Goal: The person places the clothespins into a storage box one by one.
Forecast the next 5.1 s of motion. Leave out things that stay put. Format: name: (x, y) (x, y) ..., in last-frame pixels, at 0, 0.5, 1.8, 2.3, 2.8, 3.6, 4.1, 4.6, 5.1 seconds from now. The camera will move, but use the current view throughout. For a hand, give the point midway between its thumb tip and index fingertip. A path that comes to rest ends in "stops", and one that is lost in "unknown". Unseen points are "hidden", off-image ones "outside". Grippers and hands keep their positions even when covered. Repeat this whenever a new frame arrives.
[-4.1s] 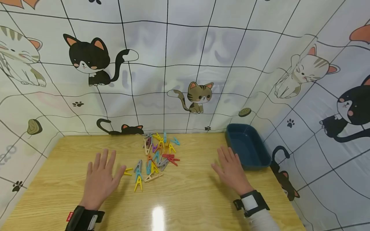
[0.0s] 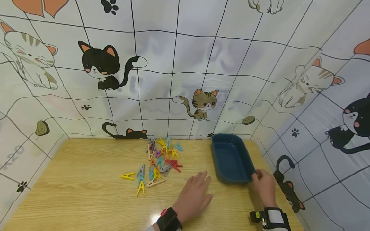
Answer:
dark blue storage box: (232, 158) (223, 158) (203, 155) stops
left hand: (214, 186) (210, 183) (195, 177) (190, 177) (181, 174) (155, 169) (137, 175) (133, 182) (132, 183)
right hand: (259, 173) (248, 173) (225, 170) (223, 170) stops

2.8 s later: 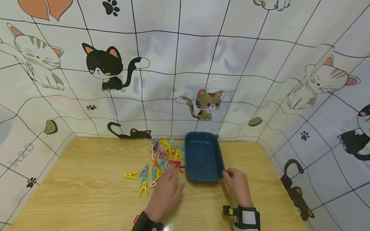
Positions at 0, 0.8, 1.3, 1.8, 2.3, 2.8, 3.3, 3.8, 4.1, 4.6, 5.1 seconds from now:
yellow clothespin: (132, 175) (132, 175) (133, 175) (134, 174) (134, 175) (130, 174) (135, 171) (161, 168) (177, 169) (189, 171) (193, 170)
left hand: (183, 175) (157, 169) (140, 175) (136, 182) (135, 183) (130, 184) (133, 182) (158, 180) (174, 180) (186, 181) (192, 178)

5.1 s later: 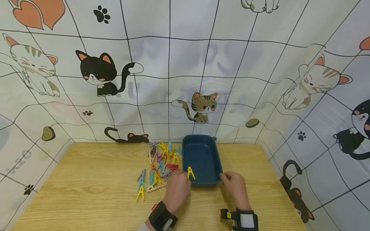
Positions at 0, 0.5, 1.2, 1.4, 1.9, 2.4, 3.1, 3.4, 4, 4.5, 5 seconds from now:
yellow clothespin: (190, 173) (207, 176) stops
yellow clothespin: (141, 192) (141, 192) (141, 192) (141, 192) (141, 192) (141, 192) (141, 192) (141, 191) (154, 183) (174, 181) (189, 177)
left hand: (188, 181) (187, 179) (160, 183) (152, 185) (138, 191) (137, 200) (136, 203) (136, 202) (149, 194) (168, 190) (182, 184)

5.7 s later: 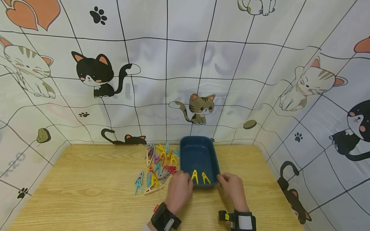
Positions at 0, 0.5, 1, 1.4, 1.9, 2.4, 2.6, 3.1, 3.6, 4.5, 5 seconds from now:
light blue clothespin: (138, 185) (138, 185) (138, 185) (138, 185) (138, 185) (138, 185) (138, 183) (138, 184) (142, 181) (172, 176) (184, 175)
left hand: (190, 182) (187, 183) (173, 182) (159, 183) (142, 186) (138, 191) (138, 194) (133, 195) (138, 191) (169, 186) (180, 183)

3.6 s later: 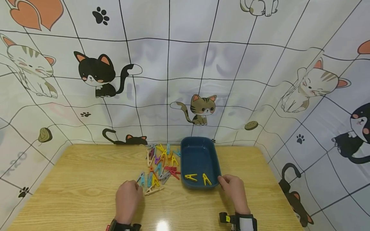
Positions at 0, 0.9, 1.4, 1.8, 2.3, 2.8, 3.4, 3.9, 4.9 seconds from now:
light blue clothespin: (142, 181) (173, 177) (184, 176) (189, 176) (192, 183) stops
left hand: (138, 191) (169, 186) (181, 184) (186, 183) (185, 181) (171, 180) (149, 181) (142, 184) (141, 187)

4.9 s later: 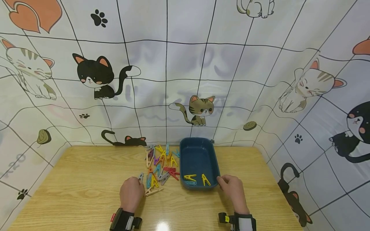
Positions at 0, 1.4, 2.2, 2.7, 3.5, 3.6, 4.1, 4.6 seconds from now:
grey clothespin: (141, 178) (170, 173) (191, 177) (184, 177) stops
left hand: (140, 188) (170, 185) (189, 186) (187, 186) (162, 189) stops

